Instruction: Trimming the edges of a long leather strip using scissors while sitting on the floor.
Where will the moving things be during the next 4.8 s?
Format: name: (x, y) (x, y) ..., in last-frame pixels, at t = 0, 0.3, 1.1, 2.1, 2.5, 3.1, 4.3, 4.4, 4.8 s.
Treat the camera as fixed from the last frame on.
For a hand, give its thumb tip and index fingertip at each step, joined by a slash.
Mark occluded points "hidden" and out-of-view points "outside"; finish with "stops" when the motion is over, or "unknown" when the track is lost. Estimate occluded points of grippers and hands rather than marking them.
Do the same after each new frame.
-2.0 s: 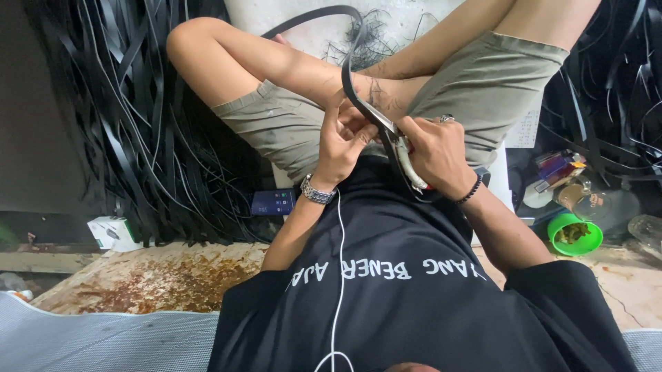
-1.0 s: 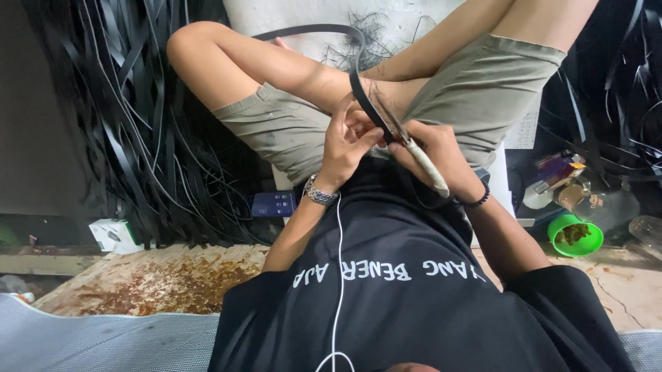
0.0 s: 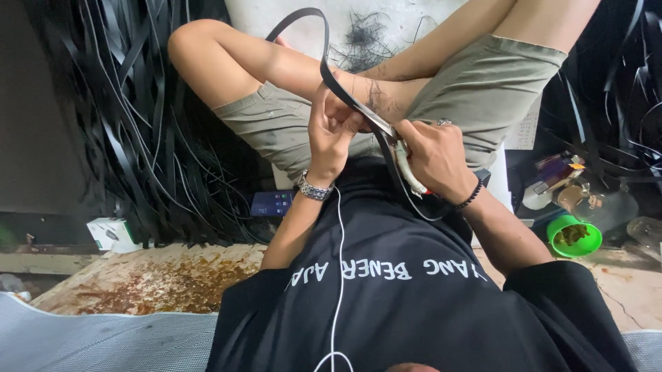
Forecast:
long black leather strip: (362, 111) (365, 117) (377, 129) (383, 132) (392, 145) (393, 159) (388, 171) (388, 172) (386, 177)
scissors with white-wrapped handle: (397, 146) (399, 145) (396, 145) (416, 149) (405, 149) (403, 149) (396, 145) stops
left hand: (358, 114)/(328, 73) (359, 116)/(328, 76) (369, 125)/(342, 85) (349, 106)/(322, 64) (368, 116)/(340, 78) (373, 125)/(346, 81) (357, 107)/(334, 73) stops
right hand: (402, 138)/(401, 139) (401, 142)/(400, 138) (404, 139)/(401, 140) (413, 153)/(415, 141) (408, 145)/(412, 146) (402, 145)/(408, 145) (395, 147)/(396, 132) (396, 145)/(399, 133) (400, 141)/(404, 140)

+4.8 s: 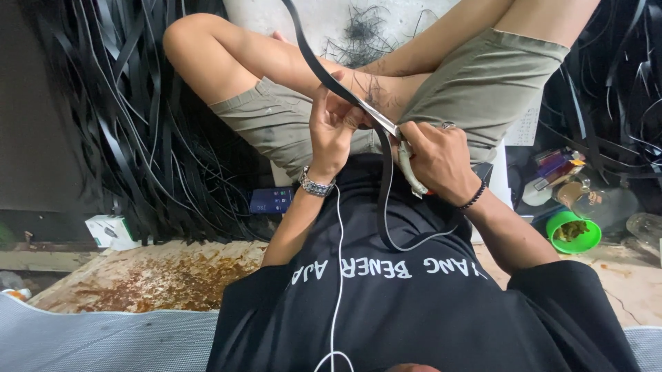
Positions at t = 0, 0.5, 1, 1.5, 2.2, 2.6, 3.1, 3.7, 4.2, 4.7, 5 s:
long black leather strip: (387, 176) (386, 184) (382, 187) (381, 193) (378, 197) (376, 199) (372, 205) (366, 209) (368, 210) (369, 210) (356, 218)
scissors with white-wrapped handle: (400, 143) (399, 142) (401, 143) (401, 142) (399, 143) (400, 145) (399, 143) (399, 140) (410, 138) (415, 134) (401, 137)
left hand: (360, 108)/(337, 72) (371, 117)/(351, 78) (370, 119)/(352, 79) (379, 127)/(369, 88) (357, 107)/(335, 67) (356, 108)/(334, 66) (365, 112)/(343, 73) (375, 119)/(357, 79) (381, 124)/(366, 82) (356, 103)/(329, 58) (372, 113)/(351, 71)
right hand: (401, 140)/(405, 138) (403, 136)/(403, 136) (401, 140)/(405, 139) (400, 141)/(405, 135) (404, 143)/(405, 134) (406, 144)/(405, 137) (413, 136)/(401, 135) (406, 133)/(403, 134) (391, 135)/(401, 138) (401, 134)/(407, 124) (402, 135)/(405, 128)

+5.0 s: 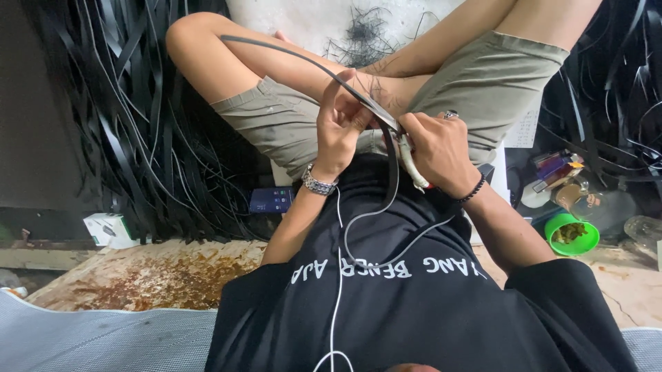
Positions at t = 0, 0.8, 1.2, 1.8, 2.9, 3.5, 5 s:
long black leather strip: (357, 218) (351, 221) (347, 223) (352, 221) (361, 226) (364, 230) (370, 237)
left hand: (372, 113)/(351, 71) (378, 122)/(365, 79) (365, 108)/(352, 67) (356, 101)/(331, 58) (341, 93)/(325, 58) (343, 99)/(338, 75) (347, 102)/(333, 67)
right hand: (402, 135)/(405, 128) (406, 130)/(405, 130) (388, 138)/(398, 140) (384, 141)/(399, 123) (387, 136)/(407, 143) (385, 137)/(399, 136) (385, 133)/(399, 137)

